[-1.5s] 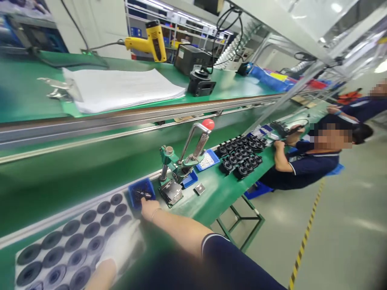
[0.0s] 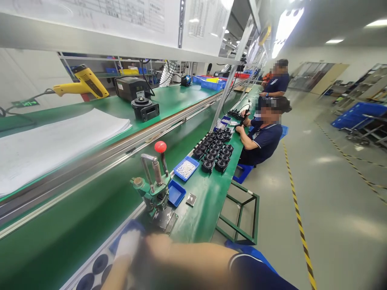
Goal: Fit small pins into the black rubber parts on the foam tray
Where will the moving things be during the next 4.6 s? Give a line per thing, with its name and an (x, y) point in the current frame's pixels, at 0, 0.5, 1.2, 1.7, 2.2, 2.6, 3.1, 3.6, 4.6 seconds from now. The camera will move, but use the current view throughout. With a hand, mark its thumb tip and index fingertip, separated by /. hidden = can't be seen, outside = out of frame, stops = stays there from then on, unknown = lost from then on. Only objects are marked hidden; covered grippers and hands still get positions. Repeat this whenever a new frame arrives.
metal pin insertion tool: hidden (143, 237) (144, 250) (165, 248) (172, 243) (169, 245) (170, 245) (185, 237) (173, 186)
left hand: (136, 239)/(139, 236) (132, 240)/(138, 237) (129, 261)/(131, 255) (136, 271)/(137, 256) (133, 243)/(133, 234) (132, 238)/(133, 233) (137, 236)/(133, 235) (136, 229)/(136, 233) (135, 234)/(139, 237)
right hand: (153, 250)/(149, 245) (150, 241)/(146, 239) (144, 268)/(137, 246) (158, 248)/(163, 251) (163, 239)/(169, 244) (157, 241)/(164, 245) (161, 242)/(168, 246) (183, 230)/(189, 236) (180, 184)/(181, 181)

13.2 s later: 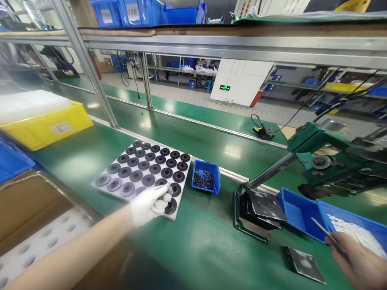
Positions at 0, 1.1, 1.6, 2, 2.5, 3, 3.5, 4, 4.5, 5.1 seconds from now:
metal pin insertion tool: (331, 239) (201, 200) (209, 210) (231, 210) (225, 173) (222, 167) (219, 158) (210, 154) (205, 146) (199, 148)
white foam tray of black rubber parts: (145, 173) (152, 174) (164, 188) (167, 194) stops
left hand: (170, 185)/(172, 192) (117, 157)/(119, 157) (129, 180)/(132, 177) unknown
right hand: (324, 232)/(324, 237) (199, 200)/(202, 197) (204, 209)/(202, 210) (227, 213)/(229, 209) (227, 184)/(224, 188) (219, 171)/(219, 170) (218, 155)/(222, 160) (208, 151)/(211, 158) (201, 141)/(205, 147) (201, 145)/(204, 151)

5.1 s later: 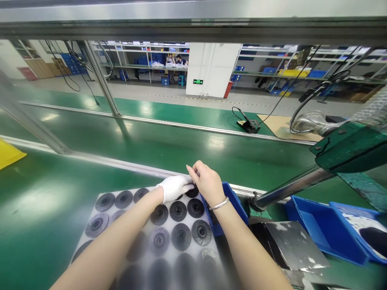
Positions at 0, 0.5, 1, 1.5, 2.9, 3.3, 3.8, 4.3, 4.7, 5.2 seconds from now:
metal pin insertion tool: (186, 178) (180, 176) (190, 179) (221, 179) (201, 192) (205, 193) (213, 193) (223, 194) (220, 196) (219, 209)
left hand: (194, 186)/(197, 185) (174, 165)/(178, 167) (178, 167)/(182, 170) (198, 197)/(194, 192) (191, 187)/(189, 191) (182, 174)/(185, 174) (187, 176)/(187, 180) (198, 189)/(197, 194) (201, 192)/(197, 200) (212, 225)/(200, 214)
right hand: (188, 168)/(194, 174) (185, 173)/(191, 184) (184, 176)/(190, 181) (213, 164)/(217, 174) (192, 189)/(196, 196) (189, 193)/(192, 203) (195, 187)/(197, 201) (238, 177)/(227, 189) (233, 179)/(223, 191) (222, 186)/(219, 204)

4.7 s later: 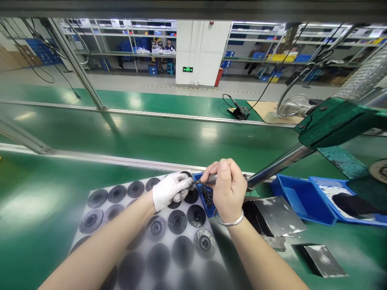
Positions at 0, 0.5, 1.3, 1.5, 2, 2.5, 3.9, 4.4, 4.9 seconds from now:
metal pin insertion tool: (211, 180) (210, 192) (201, 209) (201, 210) hidden hidden (229, 229) (236, 225) (242, 221)
left hand: (194, 178)/(190, 187) (206, 208)/(195, 200) (184, 170)/(186, 177) (180, 171)/(183, 171) (181, 170)/(185, 170) (186, 172)/(188, 173) (217, 220)/(210, 225) (206, 243)/(204, 248) (194, 188)/(197, 189)
right hand: (223, 162)/(214, 175) (212, 170)/(211, 187) (203, 192)/(202, 206) (203, 194)/(202, 206) (193, 200)/(195, 211) (190, 206)/(193, 218) (245, 213)/(235, 224) (208, 235)/(206, 247) (200, 238)/(202, 253)

